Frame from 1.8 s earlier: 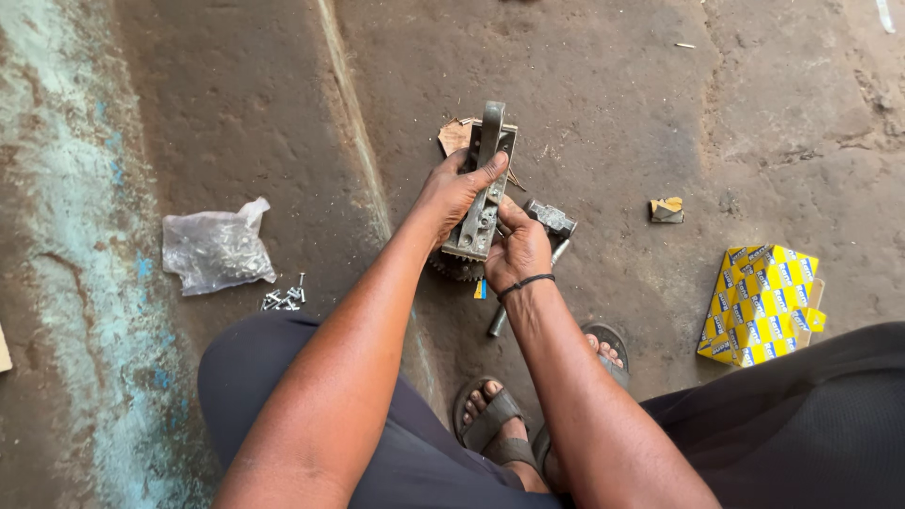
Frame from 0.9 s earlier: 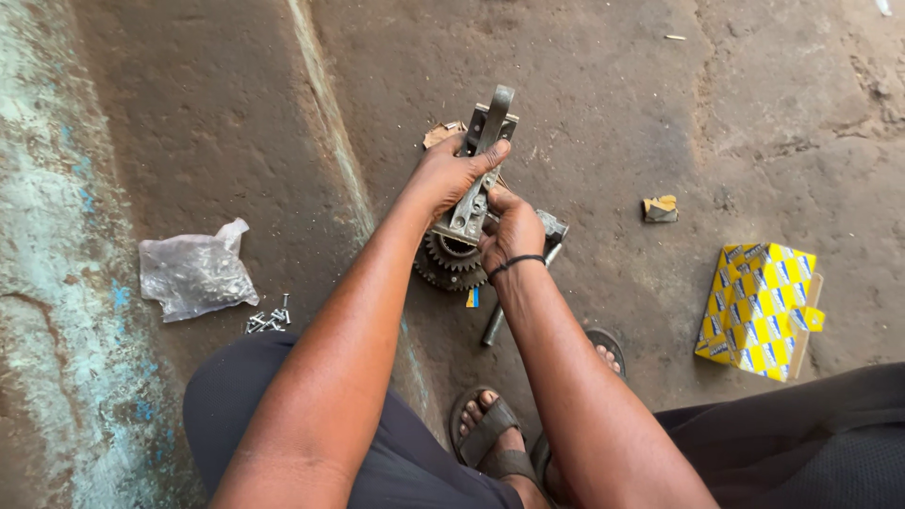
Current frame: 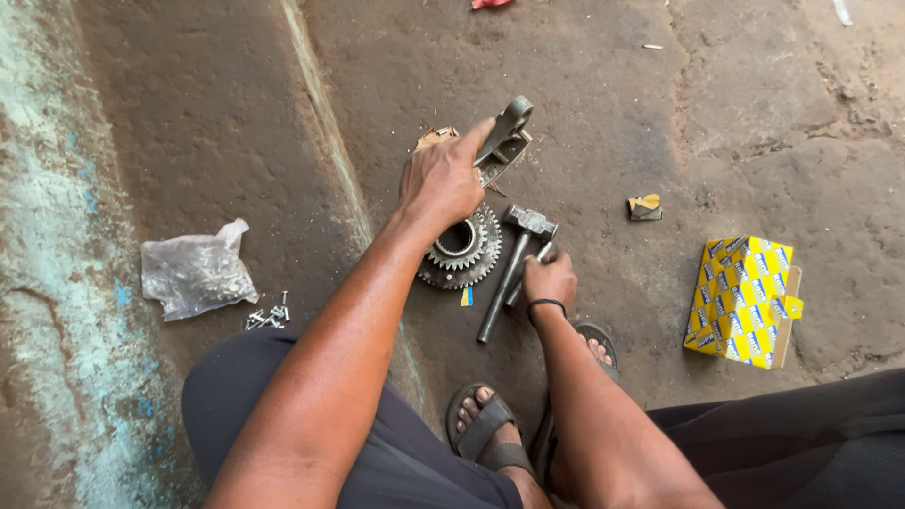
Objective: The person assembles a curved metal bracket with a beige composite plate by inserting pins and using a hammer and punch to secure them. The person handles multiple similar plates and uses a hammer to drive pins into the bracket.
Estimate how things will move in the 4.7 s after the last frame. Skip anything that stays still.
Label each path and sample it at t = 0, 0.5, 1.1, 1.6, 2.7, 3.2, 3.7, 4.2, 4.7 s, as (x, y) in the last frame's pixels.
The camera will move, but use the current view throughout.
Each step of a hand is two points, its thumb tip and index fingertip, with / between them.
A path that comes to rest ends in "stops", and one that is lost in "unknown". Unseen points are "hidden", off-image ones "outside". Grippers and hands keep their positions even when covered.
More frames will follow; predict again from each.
curved metal brake shoe with beige lining: (489, 151) (493, 155) (490, 160) hidden (511, 152) (510, 155) (515, 157) (505, 157) (503, 158)
small steel hammer: (516, 256) (516, 256) (516, 256) (516, 256) (545, 246) (626, 90) (569, 138) (551, 167) (560, 150)
steel rod punch: (530, 273) (549, 255) (493, 153) hidden (500, 147) (497, 145) (503, 146) (500, 147) (489, 132)
left hand: (465, 169)/(486, 123) (458, 171)/(492, 129) (465, 170)/(489, 133) (462, 161)/(493, 128) (507, 168)/(487, 153) (506, 170)/(487, 155) (508, 169)/(489, 155) (507, 168)/(489, 154) (501, 155)/(478, 144)
right hand: (527, 248)/(548, 252) (546, 250)/(560, 253) (515, 139)/(511, 143) (502, 154)/(500, 148) (535, 238)/(543, 254) (598, 57)/(597, 74) (543, 129)/(545, 84) (530, 158)/(531, 111) (533, 133)/(529, 99)

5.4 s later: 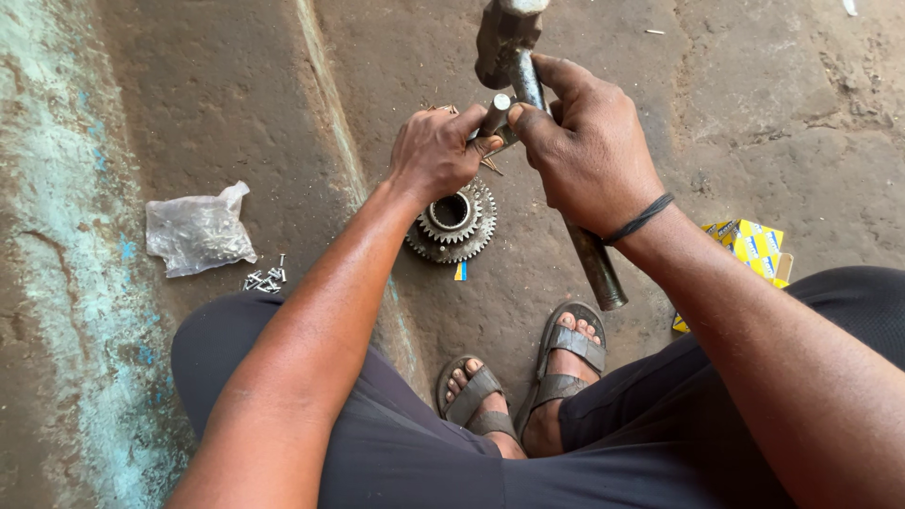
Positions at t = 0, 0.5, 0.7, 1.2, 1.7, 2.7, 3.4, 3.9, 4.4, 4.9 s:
curved metal brake shoe with beige lining: (493, 140) (500, 128) (497, 136) (502, 125) (499, 137) (500, 126) (500, 132) (503, 123) stops
small steel hammer: (537, 113) (600, 105) (529, 132) (551, 103) (525, 116) (576, 69) (522, 93) (556, 102) (546, 103) (617, 197)
steel rod punch: (493, 117) (493, 116) (491, 113) (485, 107) (494, 117) (482, 100) (489, 115) (484, 116) (489, 120) (492, 119)
right hand: (523, 115)/(528, 65) (598, 17)/(591, 4) (541, 110)/(539, 76) (536, 102)/(539, 45) (520, 123)/(522, 69) (564, 60)/outside (521, 91)/(524, 35) (546, 105)/(539, 65) (532, 109)/(535, 52) outside

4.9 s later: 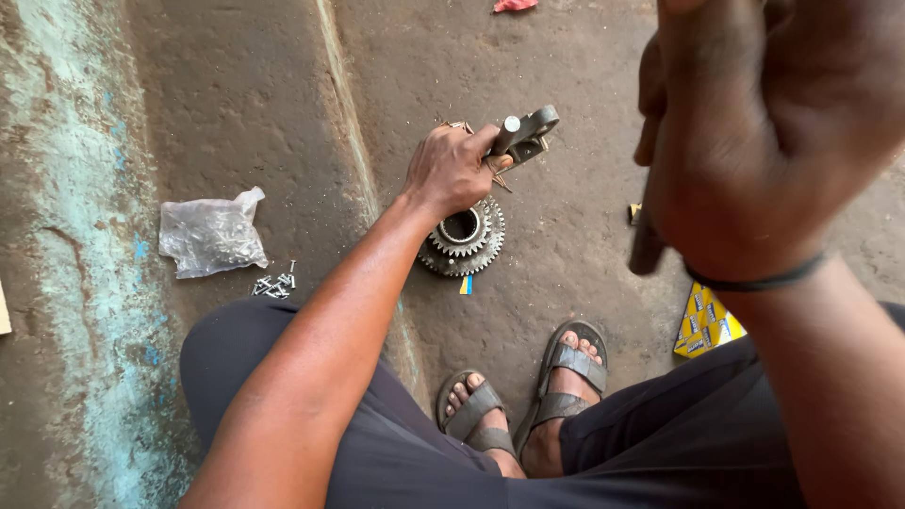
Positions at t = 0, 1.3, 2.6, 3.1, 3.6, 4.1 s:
curved metal brake shoe with beige lining: (518, 144) (515, 135) (419, 126) (450, 129) stops
small steel hammer: (652, 226) (523, 269) stops
steel rod punch: (505, 137) (502, 118) (367, 138) (395, 137) stops
left hand: (510, 158)/(491, 146) (502, 135)/(491, 109) (385, 116)/(409, 106) (416, 121)/(442, 112) (420, 118)/(445, 111) (413, 119)/(436, 111)
right hand: (658, 27)/(642, 27) (493, 235)/(500, 228) (486, 140)/(484, 131) (490, 151)/(489, 146) (489, 148)/(490, 142) (483, 145)/(487, 141)

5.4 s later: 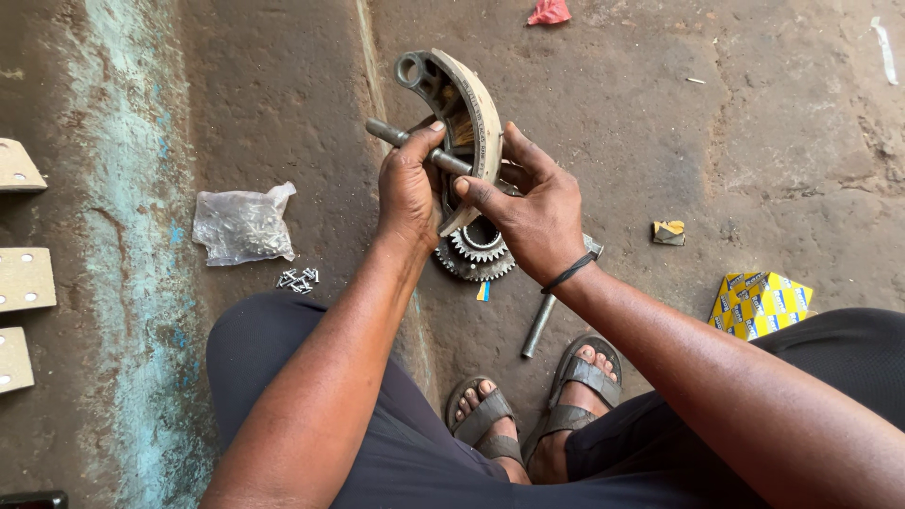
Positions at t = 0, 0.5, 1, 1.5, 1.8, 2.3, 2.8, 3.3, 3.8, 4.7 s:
curved metal brake shoe with beige lining: (468, 137) (461, 156) (459, 148) (460, 146) (461, 144) (468, 142) (470, 149) (471, 153) (471, 163) (468, 135)
steel rod punch: (420, 147) (417, 120) (416, 107) (416, 106) (416, 104) (424, 99) (430, 102) (424, 111) (429, 117) (429, 92)
left hand: (432, 124)/(452, 118) (436, 132)/(468, 126) (439, 122)/(471, 124) (438, 120)/(468, 122) (433, 116)/(462, 110) (441, 118)/(470, 112) (446, 121)/(472, 117) (449, 131)/(470, 117) (454, 133)/(484, 128) (441, 116)/(474, 99)
right hand: (462, 185)/(510, 123) (483, 158)/(492, 142) (509, 130)/(509, 132) (500, 152)/(501, 145) (500, 154)/(505, 148) (502, 157)/(505, 140) (500, 154)/(500, 158) (505, 155)/(499, 157) (505, 153)/(502, 159) (523, 158)/(512, 142)

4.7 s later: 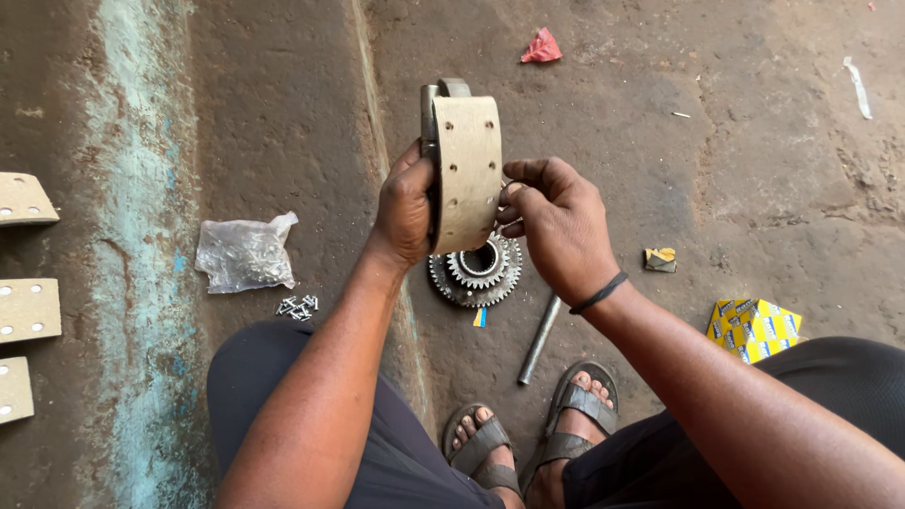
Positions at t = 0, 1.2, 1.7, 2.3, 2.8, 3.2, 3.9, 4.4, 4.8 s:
curved metal brake shoe with beige lining: (465, 167) (500, 176) (519, 192) (474, 173) (484, 181) (475, 200) (491, 203) (491, 192) (497, 192)
steel rod punch: (428, 127) (410, 160) (481, 180) (496, 193) (506, 202) (513, 208) (659, 143) (630, 123) (595, 146)
left hand: (440, 150)/(471, 134) (391, 108)/(430, 136) (495, 190)/(506, 203) (467, 169)/(497, 184) (482, 184)/(504, 193) (474, 200)/(489, 212) (507, 201)/(510, 210) (506, 177)/(512, 193) (510, 178)/(512, 193)
right hand: (518, 189)/(507, 173) (552, 188)/(515, 182) (544, 138)/(548, 149) (489, 246)/(483, 231) (476, 236)/(474, 221) (515, 233)/(504, 230) (599, 172)/(611, 151) (596, 118)/(587, 130) (578, 139)/(580, 150)

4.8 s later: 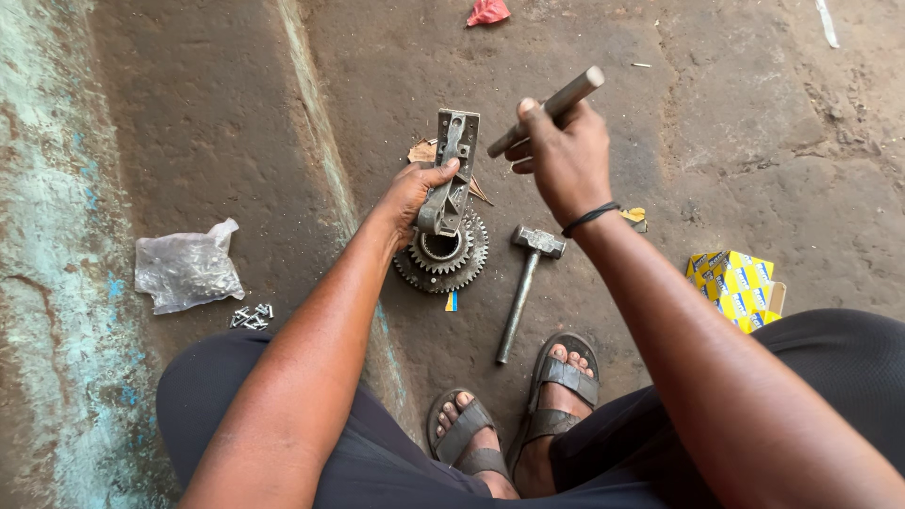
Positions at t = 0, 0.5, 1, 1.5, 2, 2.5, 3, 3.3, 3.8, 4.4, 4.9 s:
curved metal brake shoe with beige lining: (451, 173) (457, 167) (459, 168) (459, 170) (459, 169) (459, 169) (465, 165) (468, 162) (484, 162) (482, 163) (492, 160)
steel rod punch: (544, 113) (504, 144) (499, 156) (495, 168) (507, 148) (503, 161) (491, 163) (482, 166) (480, 158) stops
left hand: (462, 156)/(468, 172) (470, 156)/(459, 162) (473, 158)/(459, 160) (476, 161)/(455, 159) (474, 162)/(455, 161) (478, 159)/(459, 156) (481, 166)/(450, 150) (473, 177)/(463, 160) (458, 180)/(462, 163) (466, 180)/(469, 160) (484, 183)/(472, 164)
right hand: (525, 107)/(530, 119) (489, 149)/(505, 150) (483, 158)/(500, 161) (483, 161)/(497, 165) (490, 152)/(501, 157) (486, 163)/(496, 170) (482, 170)/(496, 156) (474, 175)/(484, 162) (477, 170)/(481, 163) (476, 169)/(483, 156) (515, 234)/(542, 231)

